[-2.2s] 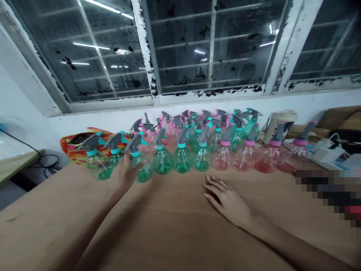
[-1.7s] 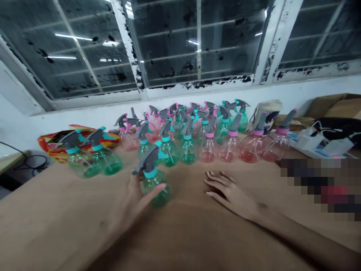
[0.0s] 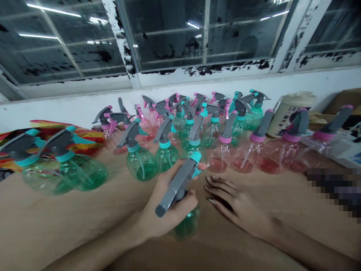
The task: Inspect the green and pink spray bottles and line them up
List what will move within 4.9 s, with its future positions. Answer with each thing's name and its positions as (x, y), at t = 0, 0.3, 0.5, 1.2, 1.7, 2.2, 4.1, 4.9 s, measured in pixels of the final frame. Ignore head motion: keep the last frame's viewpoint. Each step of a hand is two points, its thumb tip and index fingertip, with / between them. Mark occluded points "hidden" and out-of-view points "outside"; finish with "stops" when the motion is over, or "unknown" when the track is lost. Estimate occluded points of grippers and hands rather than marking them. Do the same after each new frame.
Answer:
green spray bottle with grey trigger head: (183, 205) (183, 205) (182, 204) (182, 202) (182, 203) (183, 204) (164, 227) (166, 226)
left hand: (194, 192)/(204, 162) (192, 188)/(205, 176) (190, 185)/(196, 182) (192, 184)/(201, 168) (194, 179)/(197, 178) (194, 185)/(201, 168) (180, 195)/(185, 176) (182, 194)/(183, 194)

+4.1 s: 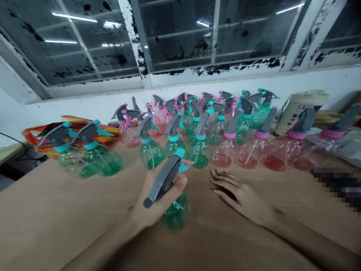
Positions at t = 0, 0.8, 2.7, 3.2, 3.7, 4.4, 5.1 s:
green spray bottle with grey trigger head: (173, 199) (175, 199) hidden (170, 195) (147, 174) (126, 155) (124, 155)
left hand: (186, 177)/(191, 162) (188, 176)/(188, 176) unknown
right hand: (218, 193)/(210, 181) (219, 193)/(210, 182) (219, 194)/(210, 181) (219, 196)/(211, 184) (218, 197)/(211, 186) (202, 187)/(200, 178) (140, 156)/(155, 143)

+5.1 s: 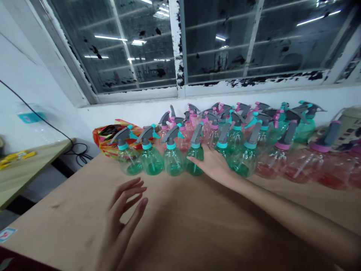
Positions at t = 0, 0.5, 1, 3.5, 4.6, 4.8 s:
green spray bottle with grey trigger head: (195, 154) (197, 165) (224, 223) (253, 196) stops
left hand: (145, 200)/(148, 193) (174, 196)/(173, 185) (246, 203)/(238, 174) (277, 178)/(274, 176) (267, 182)/(275, 165) (271, 180)/(274, 173)
right hand: (190, 156)/(200, 145) (193, 170)/(202, 157) (221, 254)/(223, 209) (279, 202)/(266, 190) stops

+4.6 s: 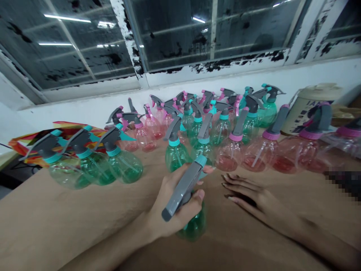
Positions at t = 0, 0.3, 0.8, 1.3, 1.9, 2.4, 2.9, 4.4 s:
left hand: (201, 193)/(212, 171) (203, 191)/(211, 180) unknown

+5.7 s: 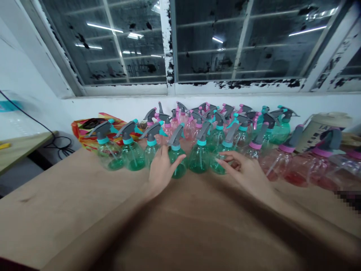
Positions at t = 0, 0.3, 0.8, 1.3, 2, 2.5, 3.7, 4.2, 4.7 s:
green spray bottle with grey trigger head: (200, 152) (200, 152) (201, 154) (204, 188) (220, 226) (218, 192) stops
left hand: (184, 155)/(173, 149) (184, 152)/(174, 147) (183, 160)/(167, 139) (203, 197)/(191, 163) (236, 202)/(242, 180) (235, 170)/(236, 169) (234, 172)/(239, 164) (232, 170)/(232, 172) (233, 171)/(234, 164)
right hand: (220, 162)/(219, 157) (202, 153)/(209, 144) (197, 152)/(206, 146) (203, 191)/(213, 179) (256, 214)/(245, 193) (246, 207)/(237, 188) (250, 206)/(242, 184) (251, 205)/(243, 183) (252, 205)/(248, 180)

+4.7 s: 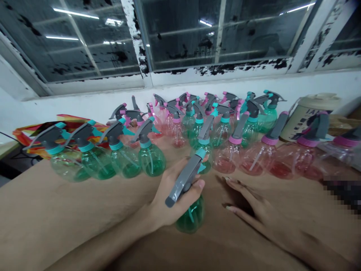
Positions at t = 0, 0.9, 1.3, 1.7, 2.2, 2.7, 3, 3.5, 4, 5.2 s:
left hand: (202, 181)/(205, 170) (201, 179)/(206, 169) (203, 179)/(206, 168) (202, 179)/(206, 164) (201, 180)/(206, 165) (200, 177)/(204, 174) (200, 179)/(205, 171) (201, 179)/(204, 164) (200, 179)/(204, 167) (200, 190)/(191, 185)
right hand: (234, 208)/(229, 180) (232, 208)/(224, 185) (232, 208)/(224, 185) (232, 208)/(224, 185) (232, 208)/(225, 183) stops

